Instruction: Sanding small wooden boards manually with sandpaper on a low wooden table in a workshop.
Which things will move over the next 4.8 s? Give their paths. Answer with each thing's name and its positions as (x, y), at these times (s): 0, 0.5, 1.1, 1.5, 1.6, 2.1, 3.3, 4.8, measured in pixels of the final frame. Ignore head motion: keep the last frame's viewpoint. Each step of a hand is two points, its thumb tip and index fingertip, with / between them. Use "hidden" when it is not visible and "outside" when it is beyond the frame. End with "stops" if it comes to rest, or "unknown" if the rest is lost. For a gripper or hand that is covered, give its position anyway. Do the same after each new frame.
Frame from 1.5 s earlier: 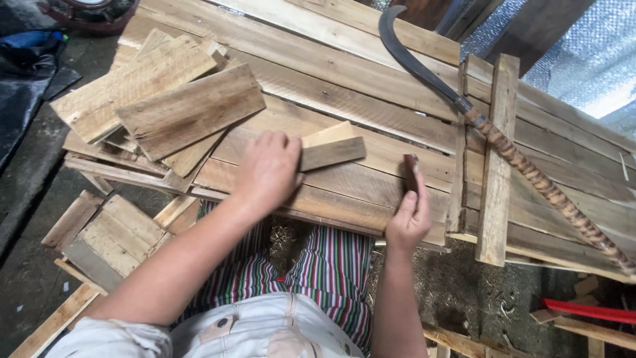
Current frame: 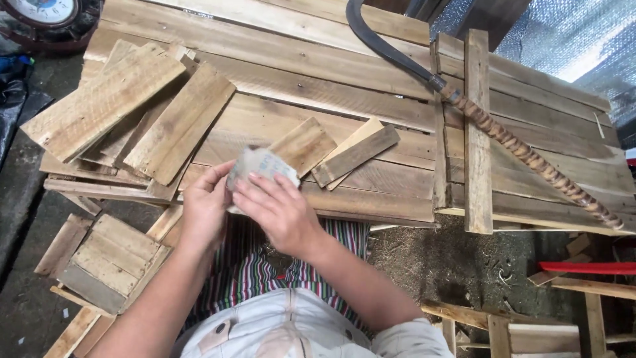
sandpaper piece: (260, 171) (314, 142) (271, 167) (331, 132) (314, 130) (295, 166) (341, 109) (341, 109)
short brown wooden board: (296, 151) (277, 178) (300, 158) (277, 169) (273, 174) (292, 187) (289, 177) (323, 133)
long-handled curved machete: (472, 111) (472, 111) (472, 111) (472, 111) (472, 111) (472, 111) (471, 120) (564, 256)
long narrow wooden plank: (478, 131) (478, 131) (478, 131) (478, 131) (478, 131) (478, 131) (478, 131) (500, 138)
left hand: (232, 176)/(235, 161) (236, 176)/(240, 161) (230, 176)/(236, 160) (265, 201)/(250, 168) (261, 201)/(257, 171) (261, 193)/(262, 196) (263, 194)/(249, 164) (293, 185)/(304, 152)
right hand: (254, 210)/(236, 196) (309, 171)/(297, 157) (271, 193)/(252, 180) (313, 151)/(307, 132) (303, 164)/(291, 145) (301, 193)/(286, 179) (461, 126)/(477, 112) (532, 255)/(529, 242)

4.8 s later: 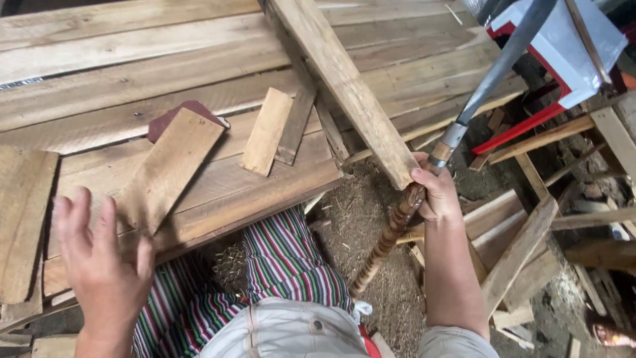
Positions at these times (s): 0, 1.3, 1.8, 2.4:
long-handled curved machete: (437, 159) (378, 202) (344, 212) (376, 117)
long narrow wooden plank: (338, 80) (169, 180) (164, 183) (179, 267)
left hand: (146, 233)/(109, 205) (195, 183)/(162, 169) (182, 200)/(161, 159) (187, 282)/(170, 249)
right hand: (412, 173)/(409, 160) (372, 212)/(367, 215) (337, 217)/(345, 197) (364, 124)/(376, 108)

